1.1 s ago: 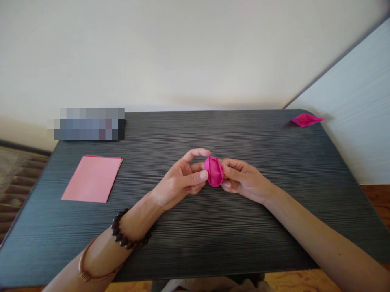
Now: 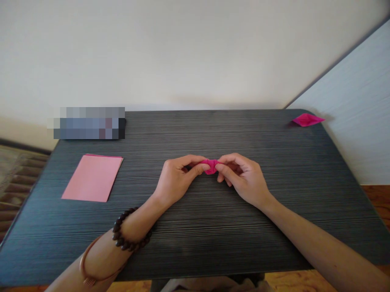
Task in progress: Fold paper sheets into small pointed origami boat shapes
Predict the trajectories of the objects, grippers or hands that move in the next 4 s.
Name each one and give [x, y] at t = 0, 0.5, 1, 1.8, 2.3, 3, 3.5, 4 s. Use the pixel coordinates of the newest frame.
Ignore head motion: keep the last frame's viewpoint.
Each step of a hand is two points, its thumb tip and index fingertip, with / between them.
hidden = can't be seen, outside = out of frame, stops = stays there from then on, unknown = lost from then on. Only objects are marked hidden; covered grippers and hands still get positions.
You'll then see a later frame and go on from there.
magenta origami boat: [210, 166] [209, 165] [211, 168] [208, 177] [207, 177] [209, 176] stops
left hand: [209, 166]/[209, 163] [213, 173]/[206, 163] [213, 178]/[206, 161] [211, 183]/[203, 178] [211, 183]/[200, 177] [211, 183]/[201, 178] [208, 179]/[206, 167] [207, 180]/[206, 167]
right hand: [218, 168]/[216, 167] [217, 168]/[219, 168] [219, 167]/[219, 174] [214, 174]/[214, 174] [218, 178]/[211, 175] [221, 181]/[213, 183] [219, 177]/[211, 171] [214, 176]/[214, 174]

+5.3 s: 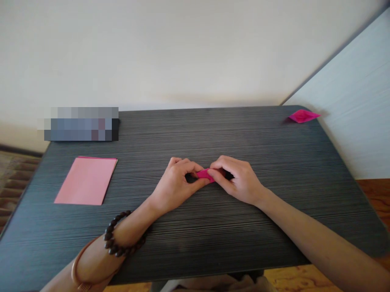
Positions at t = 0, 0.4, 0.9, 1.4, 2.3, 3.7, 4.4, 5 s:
magenta origami boat: [205, 175] [208, 170] [209, 176] [208, 172] [204, 161] [203, 166] [199, 167] [203, 168]
left hand: [209, 179]/[205, 178] [210, 178]/[205, 174] [206, 173]/[206, 173] [206, 170]/[207, 169] [192, 157]/[190, 158] [199, 173]/[201, 175] [202, 174]/[200, 160] [201, 171]/[200, 170]
right hand: [210, 173]/[212, 176] [213, 167]/[212, 168] [212, 173]/[212, 174] [215, 170]/[212, 171] [221, 163]/[219, 161] [212, 176]/[207, 172] [211, 174]/[209, 172] [209, 175]/[210, 164]

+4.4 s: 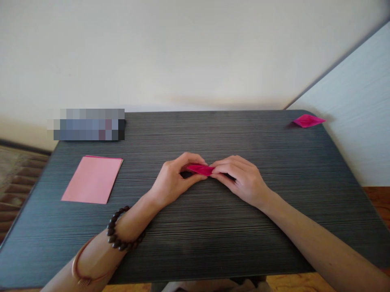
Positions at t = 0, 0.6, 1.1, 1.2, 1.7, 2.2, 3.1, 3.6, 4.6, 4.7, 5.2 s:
left hand: [206, 176]/[204, 163] [205, 173]/[204, 172] [206, 172]/[204, 170] [205, 170]/[204, 169] [207, 175]/[205, 167] [203, 171]/[208, 170] [202, 173]/[205, 171] [205, 171]/[203, 170] [200, 170]/[201, 172] [200, 170]/[201, 171] [200, 170]/[197, 170]
right hand: [215, 177]/[213, 175] [213, 177]/[214, 166] [213, 173]/[213, 170] [214, 172]/[213, 169] [216, 172]/[210, 169] [218, 171]/[209, 168] [218, 168]/[215, 170] [213, 170]/[216, 169] [212, 168]/[216, 170] [213, 168]/[216, 170] [216, 169]/[217, 169]

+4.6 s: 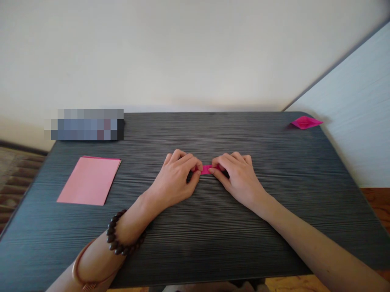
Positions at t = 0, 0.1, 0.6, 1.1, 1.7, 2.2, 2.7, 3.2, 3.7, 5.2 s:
left hand: [198, 171]/[200, 173] [199, 171]/[200, 172] [199, 172]/[196, 171] [208, 170]/[203, 173] [204, 171]/[201, 170] [197, 170]/[193, 166] [203, 178]/[203, 172] [201, 171]/[204, 171] stops

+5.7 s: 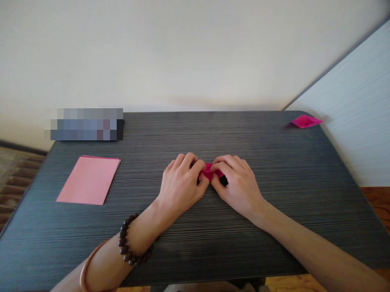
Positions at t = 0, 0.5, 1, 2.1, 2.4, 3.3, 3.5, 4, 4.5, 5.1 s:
left hand: [200, 172]/[203, 172] [201, 172]/[203, 171] [202, 172]/[204, 170] [202, 172]/[203, 171] [204, 172]/[204, 170] [198, 175]/[195, 169] [198, 175]/[199, 168] [199, 172]/[201, 169] [194, 168]/[198, 164] [193, 167]/[195, 167]
right hand: [215, 174]/[212, 173] [215, 174]/[212, 173] [215, 173]/[211, 172] [214, 173]/[212, 172] [214, 174]/[211, 172] [218, 183]/[216, 163] [220, 181]/[218, 166] [220, 181]/[218, 166] [228, 169]/[221, 165] [225, 168]/[222, 168]

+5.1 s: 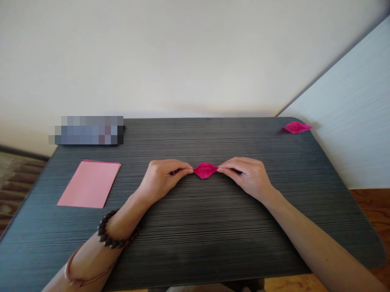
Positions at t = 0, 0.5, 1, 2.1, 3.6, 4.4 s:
magenta origami boat: [205, 170] [206, 167] [224, 156] [310, 140] stops
light pink paper sheet: [90, 184] [90, 184] [90, 184] [90, 184] [195, 169] [201, 164]
left hand: [191, 171]/[193, 171] [192, 170]/[192, 167] [192, 168]/[191, 162] [195, 176]/[199, 171] [184, 155]/[185, 153] [192, 162]/[184, 160]
right hand: [221, 171]/[218, 172] [224, 167]/[222, 165] [243, 155]/[239, 154] [291, 156]/[292, 150] [201, 169]/[202, 151] [213, 159]/[210, 155]

